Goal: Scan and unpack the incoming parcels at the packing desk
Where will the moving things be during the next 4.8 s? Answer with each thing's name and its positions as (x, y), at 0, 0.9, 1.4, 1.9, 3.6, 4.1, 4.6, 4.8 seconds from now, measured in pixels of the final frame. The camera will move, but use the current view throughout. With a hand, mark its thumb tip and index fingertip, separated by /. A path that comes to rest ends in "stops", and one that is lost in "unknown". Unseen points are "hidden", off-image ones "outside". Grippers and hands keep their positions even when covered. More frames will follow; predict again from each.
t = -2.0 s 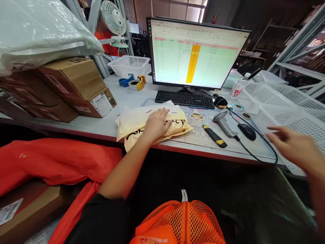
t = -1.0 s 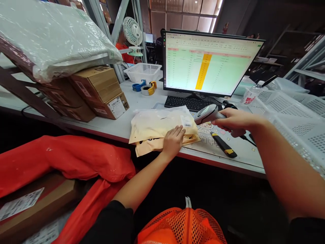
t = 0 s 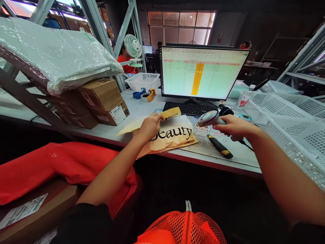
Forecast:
cream plastic mailer bag: (147, 120) (140, 65) (155, 84) (111, 58) hidden (120, 44) (141, 131) (141, 131)
cream mailer bag printed sbeauty: (170, 136) (170, 136) (170, 136) (170, 136) hidden (141, 84) (178, 135) (177, 133)
grey barcode scanner: (212, 119) (216, 128) (213, 141) (220, 133) hidden (224, 126) (226, 125) (227, 124)
left hand: (160, 121)/(163, 120) (124, 81)/(130, 82) (140, 92)/(144, 95) (97, 74)/(107, 85) unknown
right hand: (211, 129)/(217, 129) (214, 140)/(215, 136) (214, 150)/(208, 146) (217, 142)/(213, 139) unknown

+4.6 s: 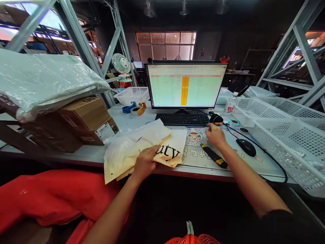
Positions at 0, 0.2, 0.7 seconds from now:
right hand: (206, 129)/(207, 126) (192, 129)/(193, 124) (187, 135)/(183, 121)

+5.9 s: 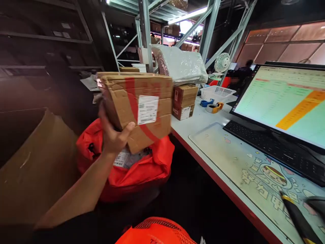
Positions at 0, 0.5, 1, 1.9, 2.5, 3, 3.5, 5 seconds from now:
grey barcode scanner: (316, 206) outside outside outside stops
black and yellow utility knife: (300, 220) (300, 220) (300, 220) (300, 220) (300, 220) (296, 212) outside outside
cardboard box with red stripe and label: (140, 110) (244, 133) (242, 134) (229, 132) (234, 133) (242, 132) (234, 140) (230, 142)
left hand: (138, 126)/(107, 103) (228, 143)/(211, 118) (228, 150)/(212, 126) (216, 151)/(208, 132) (216, 151)/(208, 134) (219, 141)/(213, 122) (215, 138)/(216, 112) (210, 146)/(206, 127)

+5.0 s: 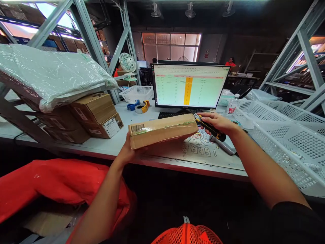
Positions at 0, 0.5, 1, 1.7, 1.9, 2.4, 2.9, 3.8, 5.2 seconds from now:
black and yellow utility knife: (211, 129) (217, 134) (232, 145) (205, 149) (201, 150) (208, 141) (172, 135) (210, 147) (210, 147)
cardboard box with red stripe and label: (162, 134) (159, 139) (162, 128) (163, 145) (163, 145) (149, 136) (148, 144) (168, 137) (171, 136)
left hand: (148, 149)/(138, 133) (145, 145)/(139, 135) (150, 140)/(136, 121) (172, 152)/(176, 133) (172, 150)/(177, 132) (154, 148)/(146, 126) (134, 162)/(120, 136) (146, 146)/(142, 131) (174, 157)/(164, 160)
right hand: (200, 119)/(194, 114) (204, 126)/(195, 120) (220, 137)/(215, 127) (204, 151)/(194, 133) (201, 155)/(195, 135) (208, 143)/(197, 131) (183, 133)/(170, 128) (181, 118)/(177, 114) (171, 117)/(174, 115)

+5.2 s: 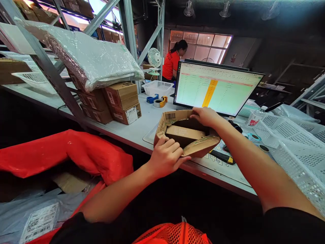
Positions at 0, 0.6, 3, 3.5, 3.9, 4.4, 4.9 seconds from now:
left hand: (190, 155)/(179, 155) (176, 136)/(182, 126) unknown

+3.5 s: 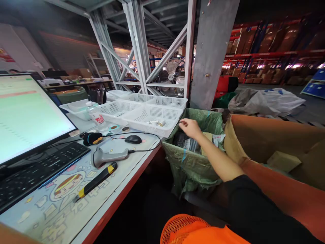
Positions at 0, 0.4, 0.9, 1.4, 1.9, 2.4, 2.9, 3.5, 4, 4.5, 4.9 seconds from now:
black and yellow utility knife: (96, 181) (96, 181) (96, 181) (93, 188) (86, 183) (87, 191) (86, 192) (89, 183) (87, 188) (84, 195) (86, 196)
right hand: (180, 125)/(179, 123) (85, 157)/(81, 158) (71, 159)/(74, 158) (83, 203)/(81, 194) (71, 185)/(71, 191) (59, 207)/(58, 209) (58, 211)/(50, 219) (60, 194)/(55, 198) (58, 207)/(51, 206) (56, 215)/(47, 218) (56, 215)/(46, 218)

